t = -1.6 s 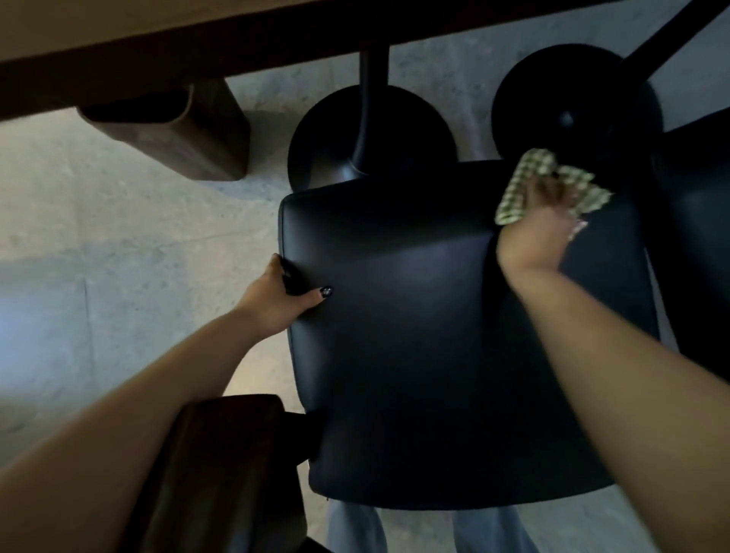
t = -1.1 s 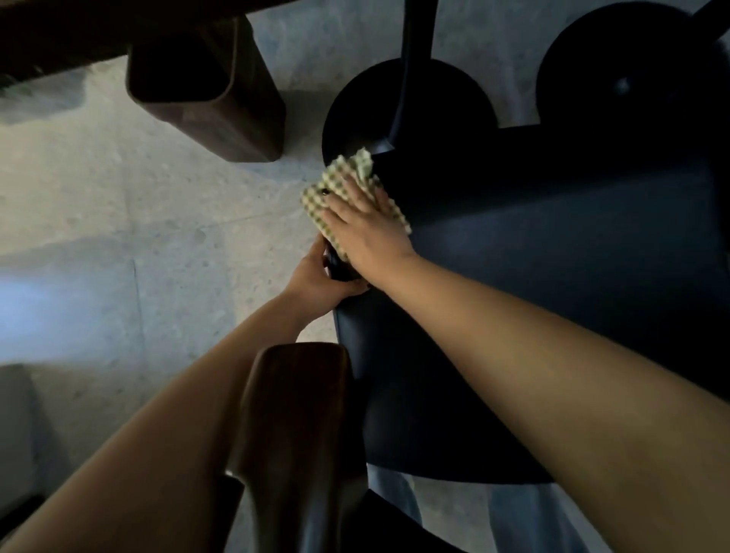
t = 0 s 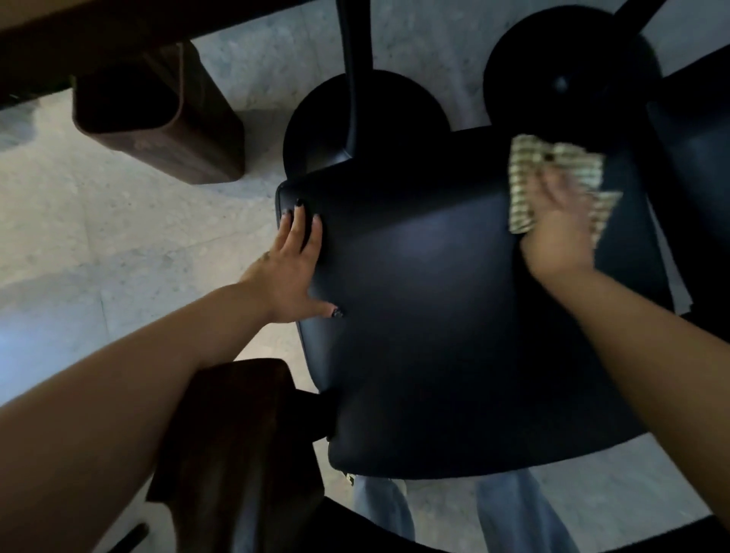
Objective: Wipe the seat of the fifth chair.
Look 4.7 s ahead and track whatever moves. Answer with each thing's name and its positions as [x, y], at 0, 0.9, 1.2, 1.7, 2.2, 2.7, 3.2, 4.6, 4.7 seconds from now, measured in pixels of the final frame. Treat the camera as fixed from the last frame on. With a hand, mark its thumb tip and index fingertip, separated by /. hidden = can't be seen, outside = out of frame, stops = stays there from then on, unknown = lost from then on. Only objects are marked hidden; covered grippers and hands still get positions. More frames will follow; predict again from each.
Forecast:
green and cream checkered cloth: [559, 185] [624, 190] [468, 211] [562, 191] [344, 203] [317, 243] [332, 232] [541, 233] [448, 266]
left hand: [340, 309]/[313, 214] [341, 316]/[348, 195] [346, 319]/[348, 199] [346, 321]/[337, 200] [322, 324]/[272, 238] [317, 332]/[296, 296] [311, 346]/[297, 309] [327, 331]/[367, 253] [328, 332]/[369, 251]
right hand: [539, 226]/[535, 172] [595, 220]/[614, 168] [456, 249]/[446, 188] [528, 221]/[543, 167] [341, 241]/[308, 198] [318, 256]/[280, 247] [332, 255]/[303, 236] [503, 278]/[515, 219] [447, 305]/[423, 271]

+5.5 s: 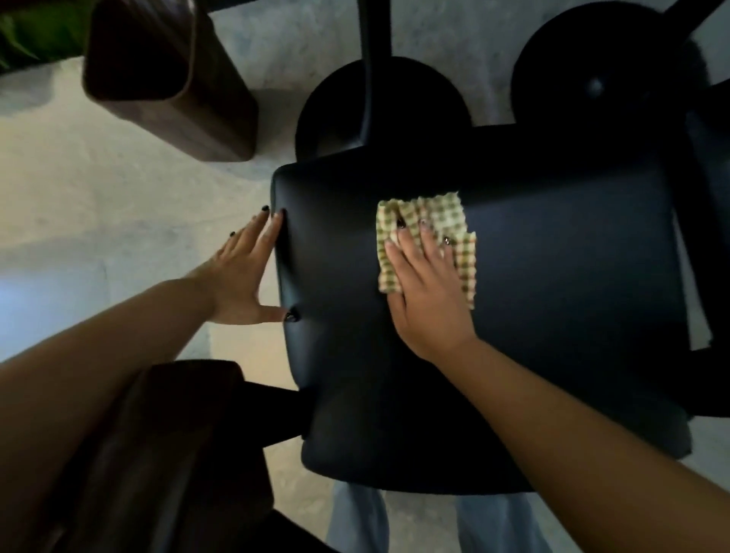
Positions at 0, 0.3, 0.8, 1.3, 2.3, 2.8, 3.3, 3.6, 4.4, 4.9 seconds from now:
green and cream checkered cloth: [425, 245] [331, 284] [314, 286] [343, 289] [354, 337] [341, 365] [333, 318] [363, 473] [407, 454] [456, 188]
left hand: [297, 316]/[274, 205] [296, 333]/[276, 278] [289, 349]/[279, 285] [295, 344]/[276, 289] unknown
right hand: [392, 283]/[389, 244] [336, 342]/[311, 310] [360, 298]/[336, 289] [387, 329]/[341, 314] [336, 393]/[320, 374] [344, 395]/[337, 359] [345, 334]/[347, 318] [389, 485]/[375, 480] [437, 468]/[421, 457] [476, 210]/[479, 177]

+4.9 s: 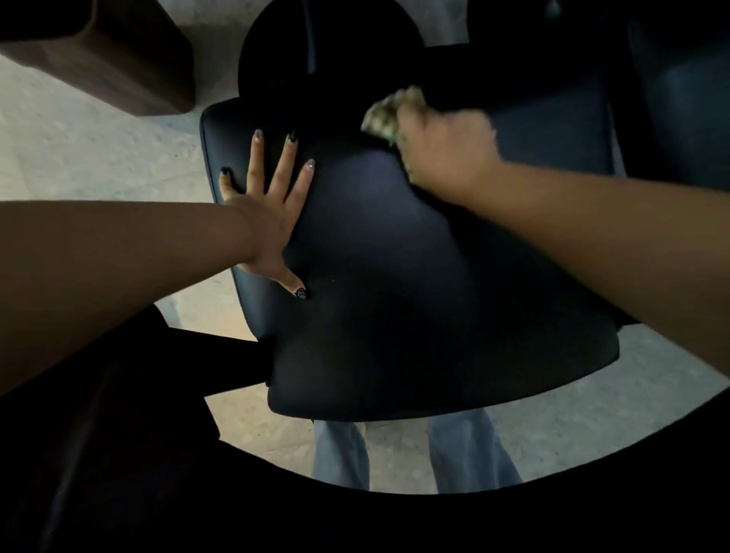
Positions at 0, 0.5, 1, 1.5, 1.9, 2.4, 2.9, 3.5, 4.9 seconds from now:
green and cream checkered cloth: [397, 117] [411, 265] [585, 193] [408, 234] [568, 215] [411, 239] [544, 321] [521, 413] [487, 281]
left hand: [319, 294]/[303, 151] [329, 284]/[299, 147] [382, 309]/[383, 192] [348, 305]/[362, 191] [349, 303]/[362, 191] [376, 308]/[354, 210] [484, 253]/[490, 237] [484, 377]/[530, 309] [375, 252]/[420, 226]
right hand: [419, 140]/[420, 103] [418, 284]/[418, 266] [568, 213]/[618, 173] [404, 264]/[402, 202] [552, 250]/[593, 197] [435, 280]/[420, 224] [529, 280]/[525, 231] [544, 292]/[570, 289] [607, 297]/[602, 324]

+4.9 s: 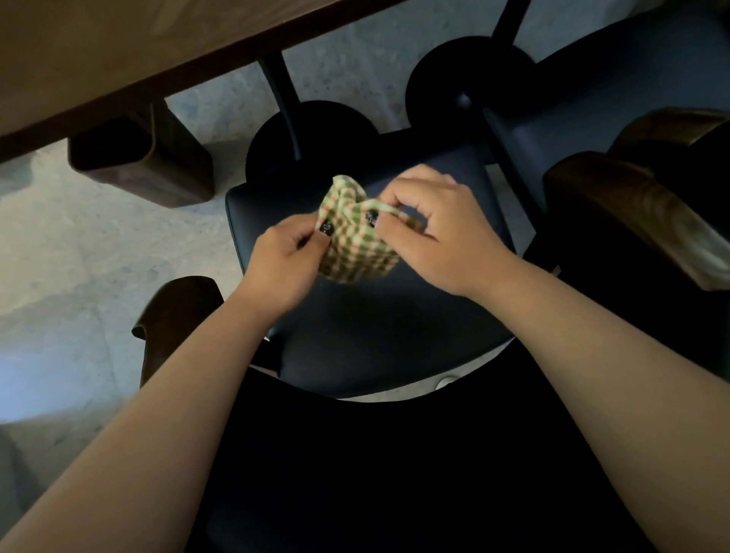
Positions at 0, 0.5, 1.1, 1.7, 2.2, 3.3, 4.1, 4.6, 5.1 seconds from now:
green and cream checkered cloth: [360, 233] [351, 267] [369, 255] [368, 261] [359, 241] [468, 288] [380, 337] [375, 333] [350, 291]
left hand: [319, 235]/[339, 221] [324, 244]/[325, 236] [338, 258]/[352, 253] [342, 265]/[329, 257] [347, 230]/[321, 199] [471, 321]/[499, 293] [350, 354]/[387, 360] [315, 341]/[335, 257] [312, 337]/[322, 251]
right hand: [378, 217]/[387, 230] [381, 189]/[388, 252] [411, 232]/[379, 230] [400, 223]/[372, 225] [393, 214]/[387, 206] [521, 251]/[502, 237] [476, 323]/[460, 311] [386, 376]/[350, 334] [360, 281]/[342, 271]

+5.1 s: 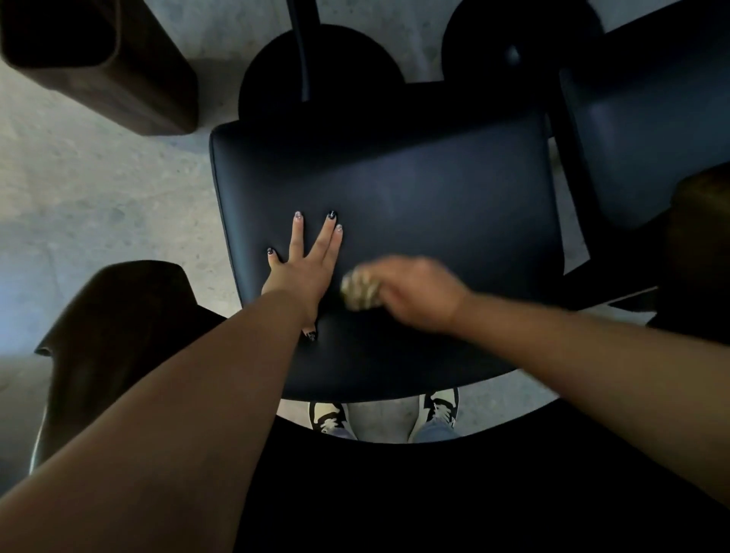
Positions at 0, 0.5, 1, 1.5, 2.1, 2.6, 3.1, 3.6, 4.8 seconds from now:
green and cream checkered cloth: [365, 288] [406, 145] [378, 327] [505, 134] [481, 151] [487, 178] [462, 169] [337, 186] [262, 221]
left hand: [307, 332]/[331, 227] [305, 325]/[331, 226] [308, 327]/[329, 224] [322, 297]/[279, 200] [327, 298]/[279, 199] [326, 299]/[279, 199] [333, 298]/[282, 231] [323, 323]/[244, 285] [226, 239]/[231, 241]
right hand: [380, 279]/[357, 261] [393, 183]/[381, 151] [395, 354]/[367, 353] [472, 149]/[495, 108] [473, 202]/[461, 151] [478, 223]/[468, 174] [448, 206]/[442, 152] [344, 207]/[312, 174] [274, 260]/[255, 243]

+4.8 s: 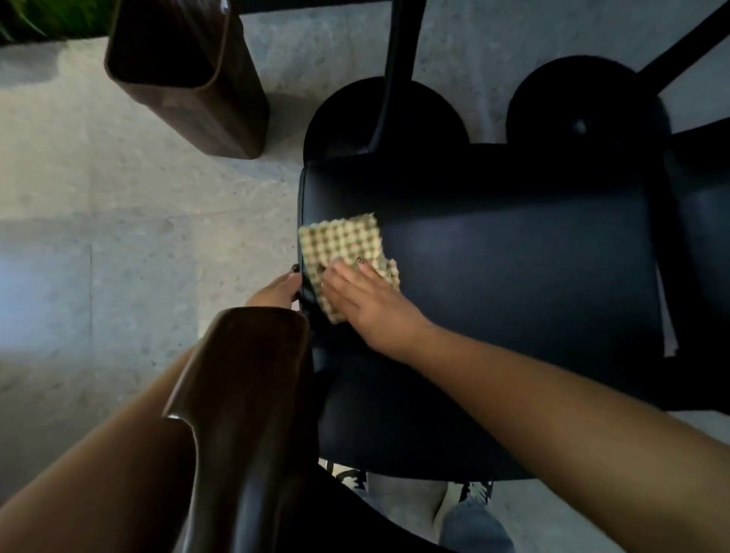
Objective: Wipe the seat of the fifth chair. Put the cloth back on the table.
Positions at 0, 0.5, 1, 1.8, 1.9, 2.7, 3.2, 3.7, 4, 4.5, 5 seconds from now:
green and cream checkered cloth: [346, 262] [409, 280] [475, 298] hidden hidden hidden hidden hidden hidden hidden hidden

